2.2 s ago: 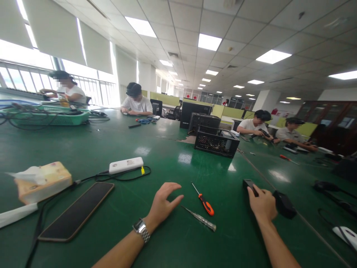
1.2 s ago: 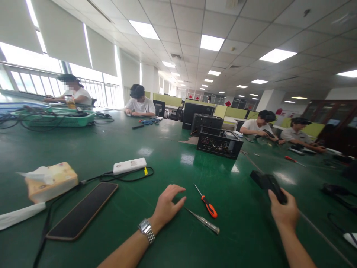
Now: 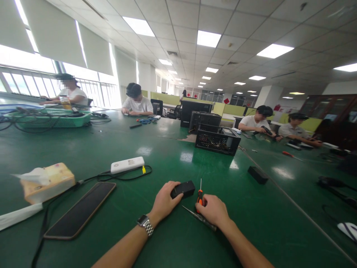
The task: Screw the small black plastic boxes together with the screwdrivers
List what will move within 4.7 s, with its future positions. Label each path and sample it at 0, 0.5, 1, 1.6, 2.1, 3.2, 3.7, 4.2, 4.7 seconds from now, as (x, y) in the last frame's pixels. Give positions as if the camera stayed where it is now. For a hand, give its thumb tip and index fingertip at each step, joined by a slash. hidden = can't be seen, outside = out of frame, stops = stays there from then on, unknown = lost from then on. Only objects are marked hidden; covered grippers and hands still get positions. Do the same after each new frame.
orange and black screwdriver: (200, 198) (212, 192) (214, 194) (214, 191) (214, 194) (211, 196) stops
right hand: (198, 203)/(204, 208) (215, 194)/(213, 192) (217, 194)/(220, 204) (216, 195)/(215, 191) (217, 193)/(215, 194) (213, 196)/(211, 195) stops

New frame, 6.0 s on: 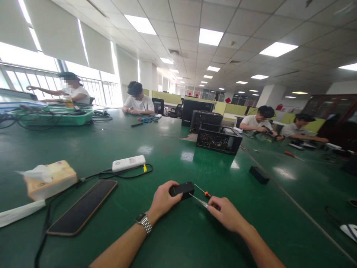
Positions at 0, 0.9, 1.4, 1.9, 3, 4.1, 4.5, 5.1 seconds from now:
small black plastic box: (182, 191) (185, 193) (187, 196) (188, 195) (187, 194) (187, 197) stops
clear tester screwdriver: (205, 205) (208, 201) (212, 203) (212, 205) (203, 216) (197, 218) stops
left hand: (180, 194)/(179, 187) (183, 196)/(182, 188) (185, 198)/(184, 189) (185, 198)/(185, 190) (186, 200)/(186, 189) (184, 200)/(187, 188) stops
right hand: (208, 208)/(211, 214) (209, 203)/(208, 204) (215, 205)/(217, 209) (214, 206)/(214, 211) (207, 216)/(207, 215) (198, 200)/(191, 189) (198, 204)/(192, 193) (199, 204)/(194, 197)

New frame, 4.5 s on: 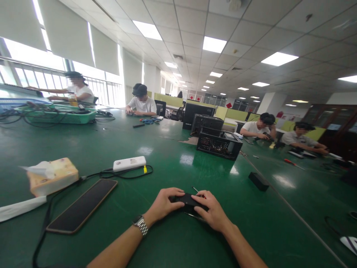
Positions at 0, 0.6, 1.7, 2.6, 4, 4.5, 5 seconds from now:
small black plastic box: (189, 202) (188, 202) (187, 202) (280, 203) (286, 209) stops
small black plastic box: (259, 181) (259, 181) (259, 181) (259, 181) (258, 183) (248, 183) (192, 197)
left hand: (184, 204)/(185, 195) (184, 205)/(185, 193) (181, 204)/(183, 195) (178, 192)/(178, 188) (179, 197)/(180, 191) (180, 197)/(182, 192) (183, 200)/(185, 183)
right hand: (196, 208)/(191, 197) (197, 208)/(192, 200) (196, 211)/(190, 199) (276, 202)/(282, 199) (258, 185)/(267, 186) (251, 184)/(257, 185) (199, 206)/(198, 194)

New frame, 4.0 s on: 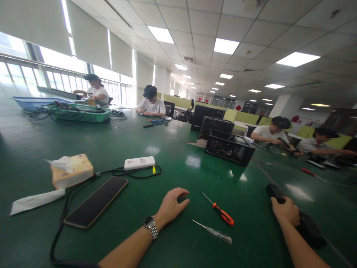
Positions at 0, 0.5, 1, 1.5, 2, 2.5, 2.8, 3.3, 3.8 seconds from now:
small black plastic box: (276, 194) (263, 193) (203, 204) (198, 202) (198, 201) (196, 199) stops
orange and black screwdriver: (221, 213) (221, 213) (221, 213) (221, 210) (231, 201) (236, 201) (236, 202) (232, 210) (233, 215)
left hand: (188, 201)/(190, 195) (189, 202)/(191, 196) (192, 205)/(194, 188) (189, 203)/(192, 191) (190, 204)/(192, 194) (188, 203)/(192, 191) (190, 206)/(195, 194) (189, 203)/(193, 192) (190, 206)/(196, 194)
right hand: (273, 196)/(284, 198) (265, 194)/(272, 196) (209, 213)/(207, 200) (221, 212)/(219, 204) (231, 200)/(228, 199) (236, 201)/(236, 198) (236, 204)/(237, 201) (234, 212)/(231, 205) (229, 214)/(230, 215)

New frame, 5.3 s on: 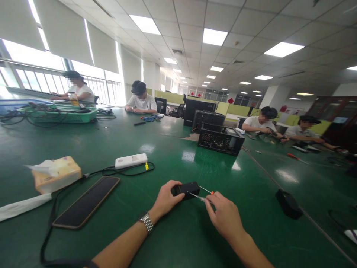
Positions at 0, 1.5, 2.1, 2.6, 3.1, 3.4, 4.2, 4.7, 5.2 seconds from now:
small black plastic box: (289, 204) (289, 204) (285, 200) (194, 192) (193, 190) (190, 186) stops
small black plastic box: (187, 191) (243, 179) (258, 188) stops
orange and black screwdriver: (213, 194) (213, 194) (213, 194) (213, 194) (224, 189) (222, 188) (225, 190) (221, 195) (219, 196)
clear tester screwdriver: (208, 202) (209, 218) stops
left hand: (182, 194)/(183, 186) (187, 196)/(188, 180) (183, 193)/(186, 186) (189, 201)/(191, 181) (187, 194)/(189, 182) (184, 192)/(187, 180) (186, 195)/(190, 183) stops
right hand: (207, 200)/(206, 203) (247, 183)/(248, 177) (282, 198)/(293, 198) (201, 200)/(196, 189) (230, 192)/(227, 188) (229, 188)/(226, 186) (231, 190)/(230, 194) (227, 194)/(224, 195) (225, 196)/(225, 200)

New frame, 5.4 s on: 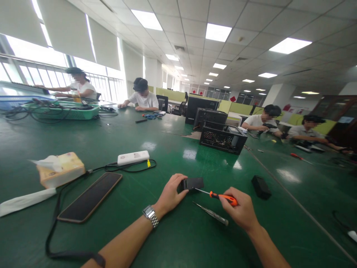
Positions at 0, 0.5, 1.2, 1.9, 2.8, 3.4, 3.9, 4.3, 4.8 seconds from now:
small black plastic box: (192, 185) (188, 184) (189, 185) (190, 187) (192, 188) (192, 187) (200, 191) (264, 177) (278, 193)
clear tester screwdriver: (215, 215) (215, 215) (211, 199) (212, 200) (207, 204) (203, 202) (213, 211) stops
left hand: (186, 191)/(189, 180) (182, 188)/(182, 181) (184, 189)/(183, 183) (187, 192)/(186, 186) (187, 193)/(187, 186) (187, 194)/(187, 185) (190, 196)/(192, 185) (187, 191)/(189, 181) (186, 190)/(188, 189)
right hand: (222, 197)/(225, 203) (225, 195)/(228, 197) (215, 203)/(217, 208) (216, 199)/(215, 203) (207, 201)/(210, 211) (205, 205)/(208, 210) (212, 201)/(213, 180) (268, 183)/(275, 180) (269, 187)/(281, 188)

